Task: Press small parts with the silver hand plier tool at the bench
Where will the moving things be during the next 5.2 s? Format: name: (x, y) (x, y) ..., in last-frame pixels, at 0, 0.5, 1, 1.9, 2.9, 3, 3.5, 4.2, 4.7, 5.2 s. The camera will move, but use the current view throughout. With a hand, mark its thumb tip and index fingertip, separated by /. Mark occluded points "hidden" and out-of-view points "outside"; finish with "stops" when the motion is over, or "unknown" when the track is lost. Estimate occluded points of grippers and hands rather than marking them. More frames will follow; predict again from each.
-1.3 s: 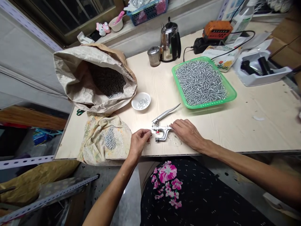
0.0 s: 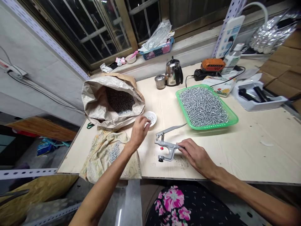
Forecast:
silver hand press pliers: (171, 146) (169, 150) (168, 151) (168, 153) (167, 152) (167, 152) (174, 149) (174, 148) (165, 152) (164, 153)
small metal pin: hidden (157, 150) (160, 156) (160, 160) (161, 161) (161, 161) hidden hidden hidden hidden
left hand: (150, 124)/(150, 124) (158, 151)/(156, 152) (162, 157)/(160, 161) (165, 161)/(159, 163) (165, 160)/(161, 164) (164, 160)/(160, 165) (174, 155)/(172, 139) (174, 149)/(172, 149) (152, 150)/(150, 143) (120, 155)/(117, 157)
right hand: (181, 149)/(176, 147) (179, 150)/(177, 152) (177, 151)/(175, 152) (176, 153)/(175, 155) (175, 155)/(169, 138) (176, 154)/(171, 141) (178, 157)/(175, 144) (176, 148)/(177, 149) (175, 155)/(171, 148) (169, 155)/(170, 154)

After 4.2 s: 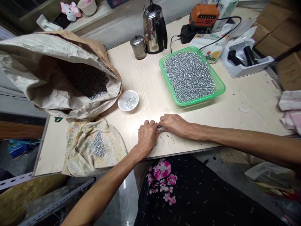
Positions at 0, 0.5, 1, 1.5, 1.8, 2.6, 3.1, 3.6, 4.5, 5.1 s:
silver hand press pliers: (159, 129) (150, 137) (149, 138) (150, 133) (151, 129) (152, 127) (159, 131) (159, 133) (158, 135) (159, 135)
small metal pin: hidden hidden hidden hidden hidden (130, 133) (146, 137) (150, 138) (150, 142) (151, 143)
left hand: (159, 130)/(157, 130) (135, 136)/(133, 129) (103, 146)/(100, 148) (98, 146)/(100, 147) (105, 145)/(105, 145) (129, 135)/(130, 132) (147, 138)/(146, 138) (150, 139)/(150, 141) (152, 142)/(150, 146) (156, 142)/(150, 145)
right hand: (161, 128)/(162, 129) (160, 136)/(156, 130) (154, 137)/(155, 135) (157, 133)/(157, 132) (157, 131)/(159, 130) (157, 129)/(159, 128) (163, 133)/(163, 131) (165, 132)/(165, 134) (162, 135)/(163, 134) (163, 134)/(163, 134)

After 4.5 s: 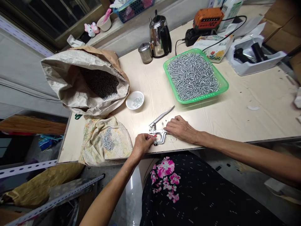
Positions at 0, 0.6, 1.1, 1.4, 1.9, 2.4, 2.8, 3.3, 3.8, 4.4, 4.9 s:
silver hand press pliers: (161, 131) (161, 131) (161, 132) (161, 135) (161, 133) (161, 134) (168, 132) (169, 131) (168, 130) (160, 134) (160, 134)
large brown paper sack: (88, 82) (88, 82) (88, 82) (88, 82) (88, 82) (88, 82) (88, 82) (88, 82) (88, 82) (87, 88) (86, 85)
left hand: (156, 138)/(154, 142) (159, 137)/(154, 141) (157, 140)/(155, 143) (157, 143)/(156, 145) (158, 143)/(155, 146) (156, 139)/(155, 138) (167, 138)/(163, 124) (167, 136)/(166, 128) (166, 136)/(165, 127) (118, 101)/(117, 93) (97, 92)/(101, 87)
right hand: (165, 131)/(167, 131) (166, 130)/(167, 130) (168, 130)/(166, 131) (166, 137)/(164, 132) (168, 135)/(162, 119) (168, 134)/(167, 126) (170, 136)/(164, 126) (171, 132)/(168, 129) (171, 131)/(166, 128) (152, 111)/(148, 104) (135, 88)/(135, 90)

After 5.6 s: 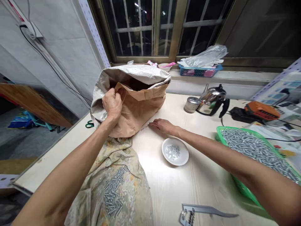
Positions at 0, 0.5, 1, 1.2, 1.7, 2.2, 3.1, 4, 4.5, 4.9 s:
silver hand press pliers: (197, 216) (197, 216) (197, 216) (197, 216) (197, 216) (197, 216) (197, 216) (197, 216) (197, 216) outside
large brown paper sack: (132, 100) (134, 100) (136, 100) (137, 102) (145, 108) stops
few small metal pins: hidden hidden hidden hidden (175, 224) (176, 217) outside outside hidden hidden
left hand: (119, 92)/(120, 97) (119, 95)/(121, 99) (124, 104)/(129, 103) (149, 134)/(150, 122) (159, 186)/(175, 178) (157, 199)/(175, 186) (169, 203)/(186, 191) outside/(195, 221) outside outside
right hand: (153, 126)/(149, 125) (146, 130)/(145, 133) (149, 141)/(147, 143) (158, 156)/(156, 159) (180, 223)/outside outside/(216, 225) outside outside outside outside

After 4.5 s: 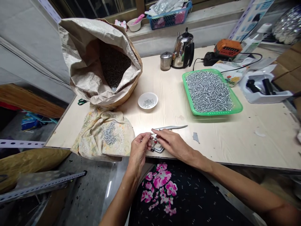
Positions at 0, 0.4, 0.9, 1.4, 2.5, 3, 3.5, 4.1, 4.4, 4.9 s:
left hand: (153, 134)/(151, 135) (152, 144)/(151, 146) (155, 143)/(153, 147) (150, 140)/(148, 141) (125, 123)/(141, 118) (126, 121)/(139, 116) (123, 102)/(129, 104) (116, 123)/(118, 123) (115, 124)/(117, 125) (114, 123)/(116, 126)
right hand: (159, 138)/(151, 133) (170, 146)/(167, 142) (169, 141)/(169, 142) (170, 141)/(170, 142) (170, 143)/(168, 139) (175, 147)/(172, 143) (183, 143)/(180, 139) (181, 134)/(176, 129) (177, 134)/(173, 130) (175, 134)/(171, 132)

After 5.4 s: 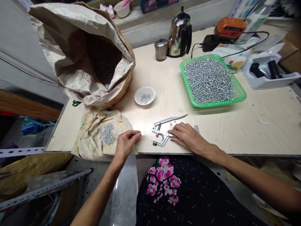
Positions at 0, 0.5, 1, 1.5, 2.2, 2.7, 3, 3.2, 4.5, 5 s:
silver hand press pliers: (165, 132) (164, 132) (164, 131) (163, 131) (163, 133) (164, 133) (164, 134) (164, 134) (173, 133) (169, 134)
small metal pin: (141, 134) (156, 137) (156, 138) (156, 137) (155, 141) (155, 141) (155, 141) (154, 141) hidden hidden
left hand: (140, 133)/(139, 133) (158, 136)/(156, 138) (159, 136)/(156, 138) (159, 136)/(155, 140) (159, 140)/(155, 142) (157, 141)/(155, 143) (156, 141)/(155, 143) (156, 141)/(155, 144) (172, 136)/(170, 134) (166, 137)/(164, 124)
right hand: (171, 138)/(169, 134) (172, 133)/(170, 136) (172, 132)/(170, 135) (172, 132)/(170, 135) (170, 133)/(169, 136) (170, 138)/(165, 119) (171, 138)/(166, 118) (172, 137)/(169, 122) (176, 133)/(177, 137) (174, 139)/(171, 128)

